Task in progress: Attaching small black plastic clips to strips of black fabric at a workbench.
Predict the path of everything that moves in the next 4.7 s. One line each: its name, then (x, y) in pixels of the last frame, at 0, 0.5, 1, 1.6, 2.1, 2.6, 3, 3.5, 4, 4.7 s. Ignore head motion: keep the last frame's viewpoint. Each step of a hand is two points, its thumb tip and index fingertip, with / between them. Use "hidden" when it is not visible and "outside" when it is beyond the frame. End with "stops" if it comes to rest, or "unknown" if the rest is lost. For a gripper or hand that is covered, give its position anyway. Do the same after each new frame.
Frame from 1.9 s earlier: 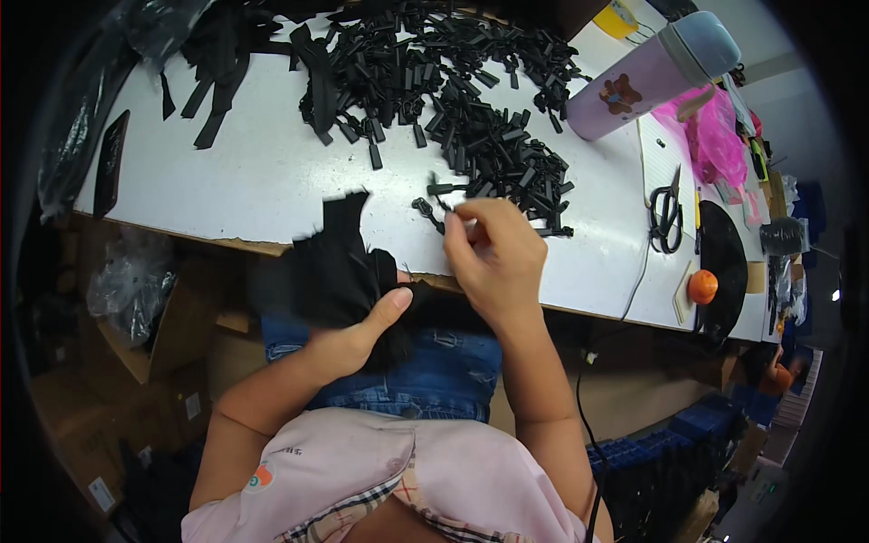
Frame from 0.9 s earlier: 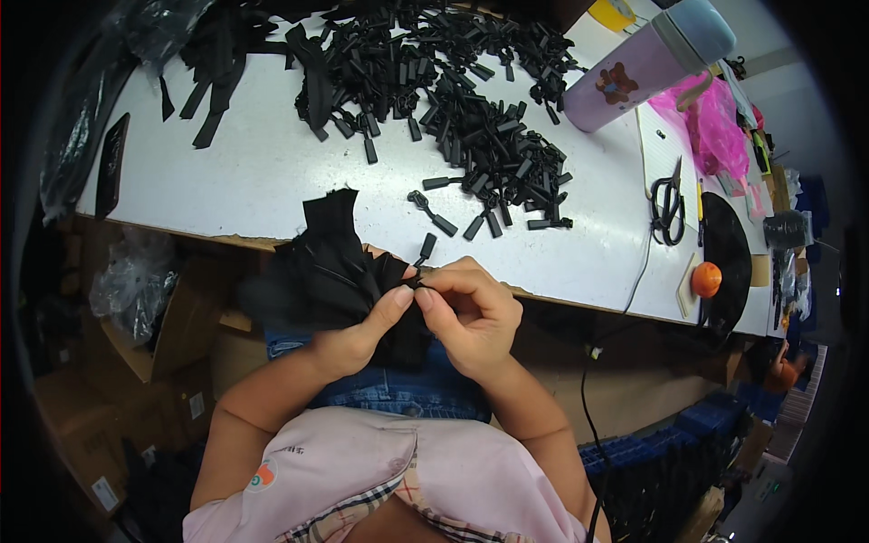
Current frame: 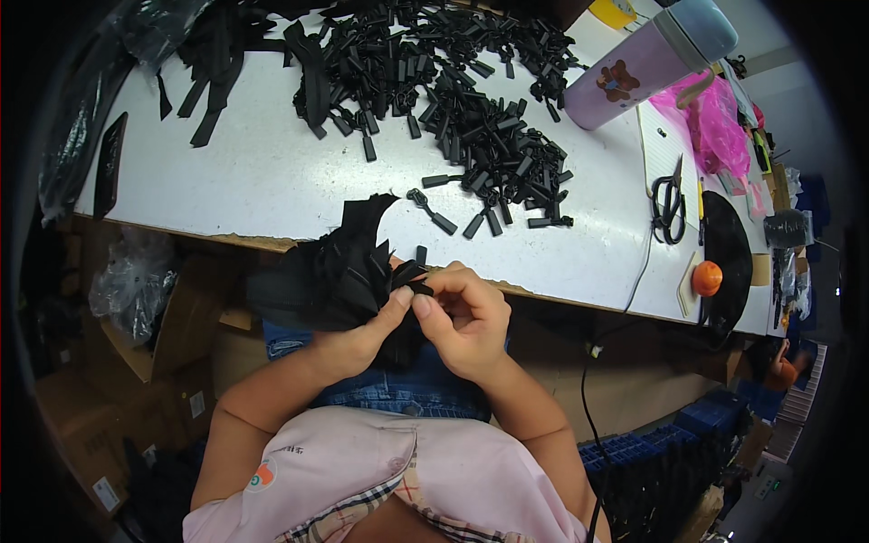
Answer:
bundle of black fabric strips: (339, 282) (336, 273) (345, 276) (326, 354) (329, 263) (354, 261) (356, 279) (330, 267) (347, 277) (348, 283)
black plastic zipper slider: (434, 213) (434, 213) (434, 213) (434, 213) (428, 236) (420, 262) (419, 263) (422, 274) (421, 264) hidden
left hand: (407, 294)/(407, 273) (405, 295)/(408, 284) (408, 296)/(408, 274) (397, 304)/(395, 291) (396, 287)/(396, 278) (416, 288)/(416, 273) (415, 287)/(415, 273) (405, 293)/(408, 267) (413, 297)/(423, 270) (412, 300)/(420, 276)
right hand: (419, 297)/(424, 291) (418, 307)/(426, 293) (411, 305)/(420, 275) (402, 287)/(400, 279) (437, 233)/(446, 223) (434, 284)/(432, 268) (436, 284)/(434, 270) (424, 293)/(428, 284) (429, 294)/(435, 289) (424, 301)/(419, 296)

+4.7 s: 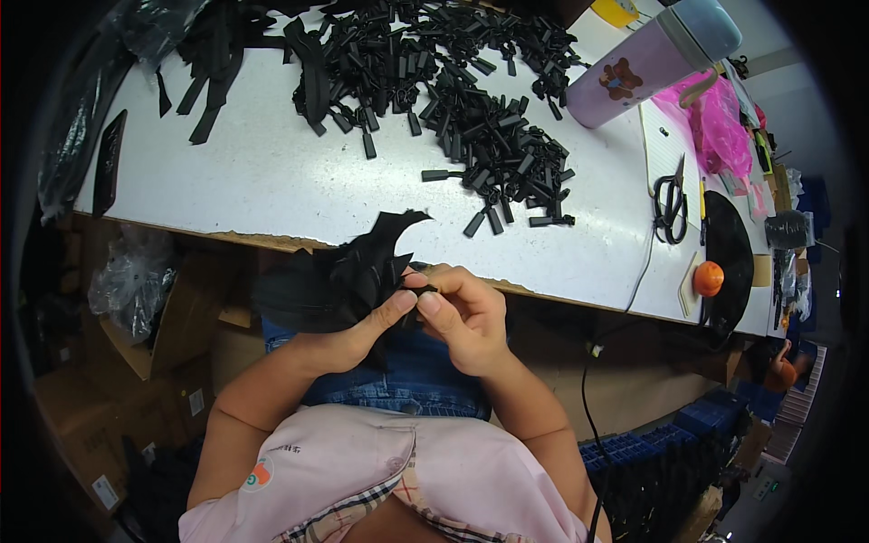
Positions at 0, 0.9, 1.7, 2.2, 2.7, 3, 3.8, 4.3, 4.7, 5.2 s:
bundle of black fabric strips: (346, 281) (348, 251) (349, 243) (360, 266) (369, 277) (363, 261) (347, 262) (351, 261) (355, 288) (353, 302)
left hand: (411, 299)/(419, 274) (409, 306)/(408, 276) (398, 273)/(403, 261) (416, 283)/(420, 262) (424, 292)/(430, 272) (418, 289)/(421, 265) (411, 283)/(413, 256) (411, 293)/(420, 269) (410, 297)/(418, 269) (417, 299)/(414, 287)
right hand: (423, 299)/(418, 295) (423, 306)/(427, 293) (492, 173)/(503, 153) (442, 282)/(451, 269) (446, 289)/(449, 276) (440, 290)/(437, 276) (432, 283)/(437, 270) (429, 296)/(433, 295) (432, 295)/(425, 300) (430, 305)/(438, 287)

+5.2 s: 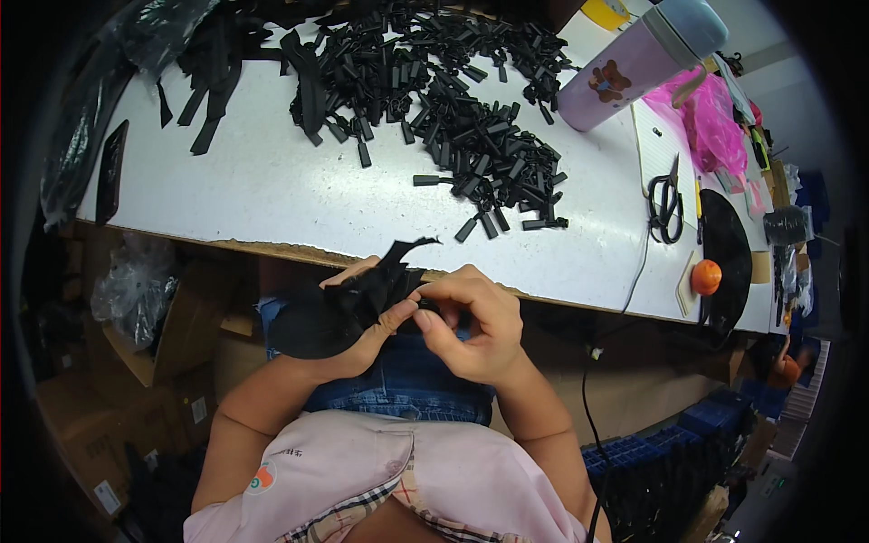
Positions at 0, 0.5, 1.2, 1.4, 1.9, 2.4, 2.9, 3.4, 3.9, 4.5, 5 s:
bundle of black fabric strips: (350, 307) (364, 274) (341, 265) (342, 242) (372, 249) (377, 250) (349, 257) (342, 274) (351, 272) (351, 279) (357, 284)
black plastic zipper slider: hidden hidden hidden hidden (440, 285) (432, 293) (430, 285) (428, 277) (416, 262) hidden hidden
left hand: (413, 304)/(410, 292) (410, 309)/(411, 286) (407, 297)/(407, 286) (395, 271)/(397, 267) (422, 294)/(421, 275) (424, 302)/(420, 275) (414, 292)/(416, 271) (409, 296)/(413, 272) (412, 302)/(420, 281) (411, 296)/(422, 270) (417, 313)/(420, 289)
right hand: (426, 309)/(433, 291) (422, 297)/(434, 264) (444, 262)/(447, 256) (490, 200)/(497, 188) (453, 289)/(446, 273) (451, 298)/(441, 285) (448, 298)/(447, 273) (432, 297)/(434, 287) (430, 297)/(435, 295) (427, 299)/(425, 298) (429, 313)/(426, 314)

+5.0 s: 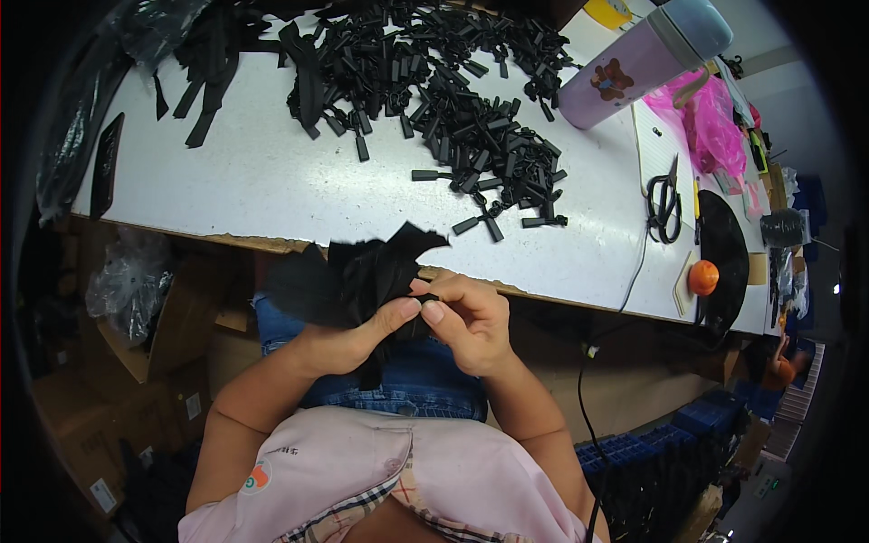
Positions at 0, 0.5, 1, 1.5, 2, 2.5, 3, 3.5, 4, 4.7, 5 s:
bundle of black fabric strips: (353, 281) (347, 293) (358, 303) (365, 290) (313, 265) (342, 220) (318, 213) (360, 259) (288, 247) (355, 297) (351, 300)
left hand: (413, 310)/(417, 285) (409, 303)/(414, 288) (417, 316)/(421, 298) (419, 314)/(420, 301) (386, 279)/(376, 273) (361, 215)/(389, 207) (376, 245)/(391, 230) (408, 306)/(410, 293) (355, 262)/(360, 256) (427, 318)/(415, 311) (425, 320)/(432, 308)
right hand: (425, 310)/(423, 311) (424, 310)/(425, 299) (429, 310)/(436, 292) (429, 310)/(435, 295) (406, 336)/(409, 321) (380, 334)/(377, 297) (404, 294)/(393, 278) (450, 285)/(456, 279) (481, 232)/(522, 185) (470, 299)/(490, 277) (438, 313)/(440, 310)

